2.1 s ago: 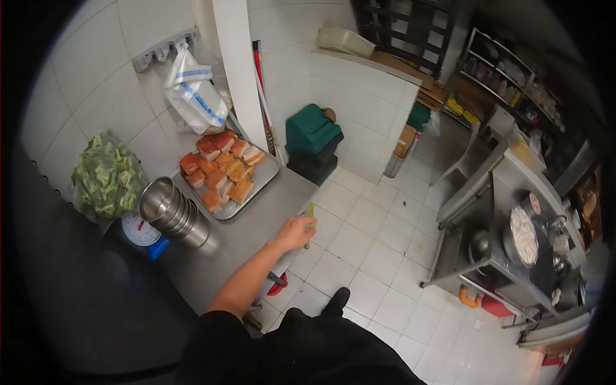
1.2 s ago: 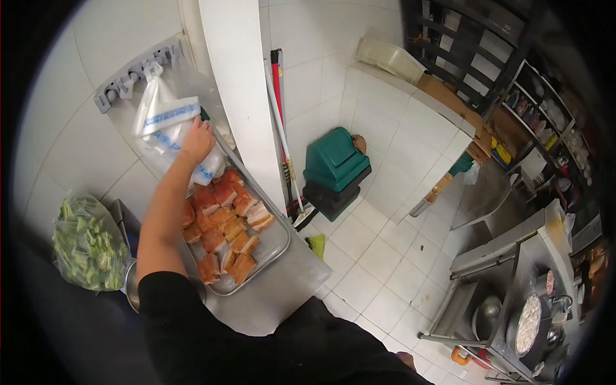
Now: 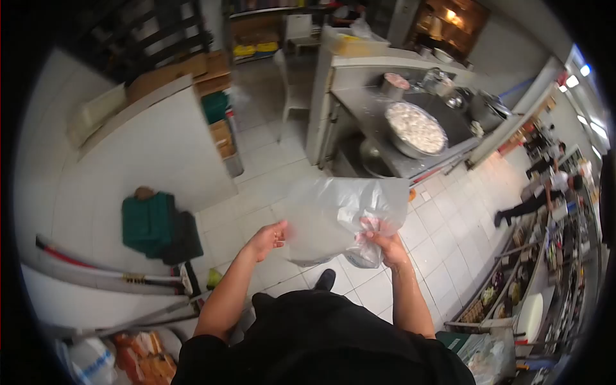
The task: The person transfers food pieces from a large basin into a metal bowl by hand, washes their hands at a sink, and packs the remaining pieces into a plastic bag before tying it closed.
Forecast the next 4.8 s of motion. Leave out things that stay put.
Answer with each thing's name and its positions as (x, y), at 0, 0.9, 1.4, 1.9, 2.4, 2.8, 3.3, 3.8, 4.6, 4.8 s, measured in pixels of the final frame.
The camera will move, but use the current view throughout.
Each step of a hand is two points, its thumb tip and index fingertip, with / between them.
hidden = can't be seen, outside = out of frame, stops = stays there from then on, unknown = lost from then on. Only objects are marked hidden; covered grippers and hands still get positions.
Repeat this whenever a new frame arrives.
clear plastic bag: (342, 219) (399, 219) (445, 175) (428, 216) (448, 212) (440, 216) (495, 143) (452, 111) (446, 189) (391, 261)
left hand: (285, 224)/(291, 230) (371, 189)/(362, 187) (425, 161)/(430, 148) (441, 172)/(441, 169) (459, 176)/(464, 179) (461, 176)/(455, 176) (486, 113)/(489, 112) (427, 92)/(433, 90) (454, 176)/(458, 183) (392, 239)/(416, 253)
right hand: (368, 235)/(366, 219) (452, 213)/(452, 214) (435, 154)/(437, 153) (445, 229)/(439, 237) (458, 231)/(467, 234) (463, 241)/(460, 246) (491, 144)/(495, 146) (459, 131)/(461, 130) (439, 176)/(462, 190) (381, 255)/(394, 265)

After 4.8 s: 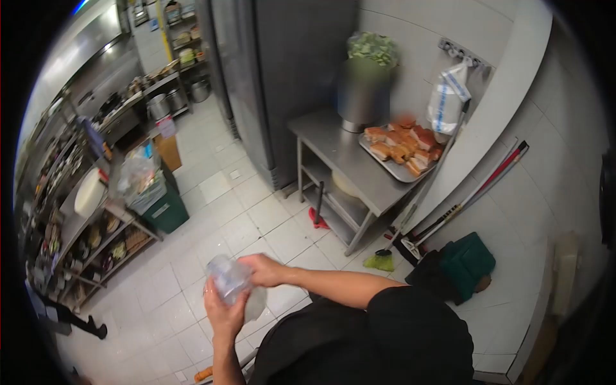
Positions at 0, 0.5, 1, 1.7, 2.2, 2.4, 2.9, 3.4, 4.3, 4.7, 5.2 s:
clear plastic bag: (234, 284) (358, 162) (405, 141) stops
steel bowl: hidden hidden hidden (329, 111) (325, 115) (325, 118) (339, 127) (339, 131) (343, 136) stops
steel bowl: (352, 125) (352, 125) (352, 125) (352, 125) (324, 134) (325, 136) (339, 145) (342, 146) (345, 148) (344, 145) (340, 146)
left hand: (242, 290)/(216, 273) (352, 168)/(348, 164) (352, 84)/(342, 92) (315, 93)/(313, 99) (308, 121)/(306, 120) (306, 125)/(305, 124) (323, 134)/(316, 130) (322, 132)/(318, 134) (326, 138)/(320, 141) (326, 141)/(320, 141) (321, 150)/(318, 151)
right hand: (249, 282)/(235, 271) (370, 172)/(386, 147) (404, 124)/(422, 116) (366, 92)/(358, 96) (374, 89)/(371, 94) (369, 90)/(370, 99) (356, 124)/(355, 120) (356, 129)/(358, 126) (357, 131)/(361, 128) (360, 128)/(362, 125) (354, 125)/(354, 120)

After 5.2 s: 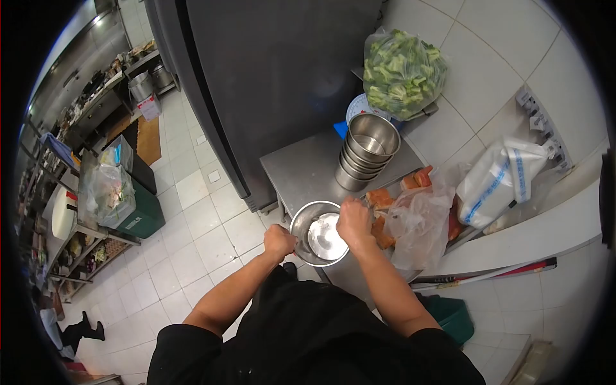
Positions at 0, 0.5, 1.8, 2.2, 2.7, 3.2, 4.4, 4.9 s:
steel bowl: (320, 233) (327, 225) (209, 384) hidden outside stops
steel bowl: (320, 239) (337, 242) (299, 182) hidden hidden hidden hidden hidden
left hand: (292, 240)/(288, 238) (308, 225)/(296, 225) outside unknown
right hand: (347, 216)/(348, 207) (361, 218)/(365, 216) (293, 239)/(293, 245) (215, 382)/(214, 376) outside outside unknown

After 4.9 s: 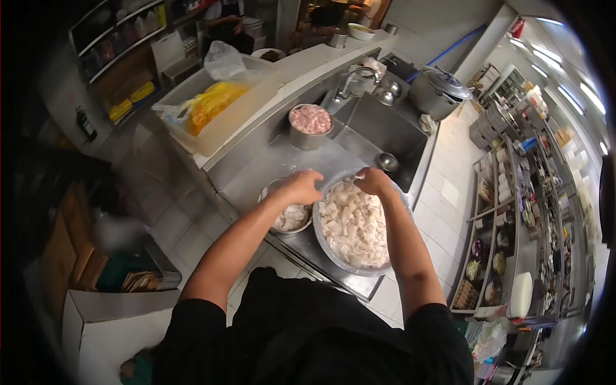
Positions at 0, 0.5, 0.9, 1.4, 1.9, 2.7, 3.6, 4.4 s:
handful of pale food pieces: hidden (365, 202) (382, 164) (286, 207) (286, 207) hidden hidden hidden
handful of pale food pieces: hidden hidden hidden hidden (351, 215) (317, 153) (296, 201) hidden
left hand: (318, 197)/(318, 180) (367, 222)/(358, 191) (376, 187)/(373, 155) (287, 200)/(288, 180) (322, 218)/(321, 189) (270, 196)/(274, 166) (293, 205)/(291, 169) (278, 200)/(274, 174)
right hand: (350, 185)/(355, 178) (360, 203)/(363, 197) (378, 163)/(370, 155) (316, 191)/(319, 182) (353, 230)/(349, 212) (308, 156)/(309, 148) (356, 207)/(356, 202) (307, 203)/(305, 189)

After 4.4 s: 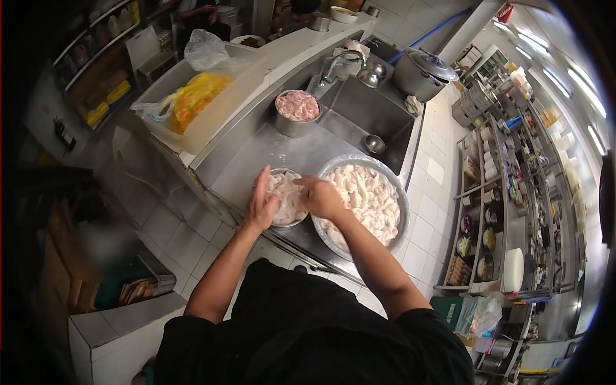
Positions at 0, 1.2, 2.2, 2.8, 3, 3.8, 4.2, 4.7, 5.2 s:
steel bowl: (283, 197) (281, 198) (264, 155) (257, 153) stops
left hand: (275, 195)/(267, 167) (290, 216)/(274, 176) (277, 180)/(269, 137) (358, 217)/(342, 198) (369, 215)/(357, 196) (386, 195)/(375, 182) (403, 164)/(393, 153) (368, 112)/(359, 114) (341, 85)/(338, 86)
right hand: (305, 195)/(301, 180) (304, 191)/(298, 177) (390, 223)/(390, 213) (420, 224)/(414, 215) (419, 204)/(411, 196) (374, 165)/(363, 151) (340, 89)/(342, 79) (336, 92)/(333, 94) (351, 78)/(341, 89)

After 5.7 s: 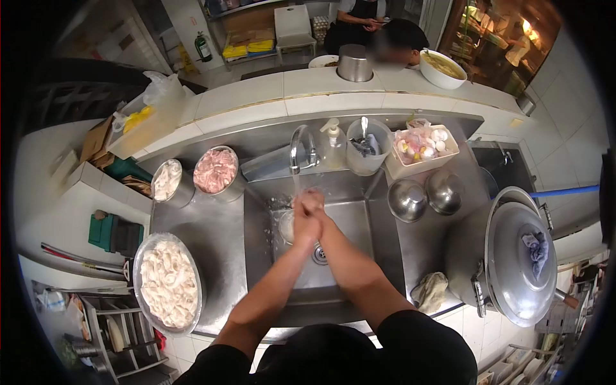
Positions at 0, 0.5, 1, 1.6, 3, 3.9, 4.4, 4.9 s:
clear plastic bag: hidden hidden hidden (74, 315) (74, 315) (72, 313) (71, 302) (83, 319)
left hand: (310, 202)/(307, 196) (299, 182)/(301, 184) (302, 222)/(298, 214) (221, 384)/(215, 380) outside (75, 320)/(77, 322) (83, 321)/(78, 314) (97, 315)/(92, 305)
right hand: (295, 187)/(294, 188) (289, 219)/(299, 200) (301, 178)/(294, 182) (305, 285)/(309, 272) (167, 304)/(168, 305) (132, 330)/(136, 327) (78, 314)/(78, 305) (87, 333)/(90, 332)

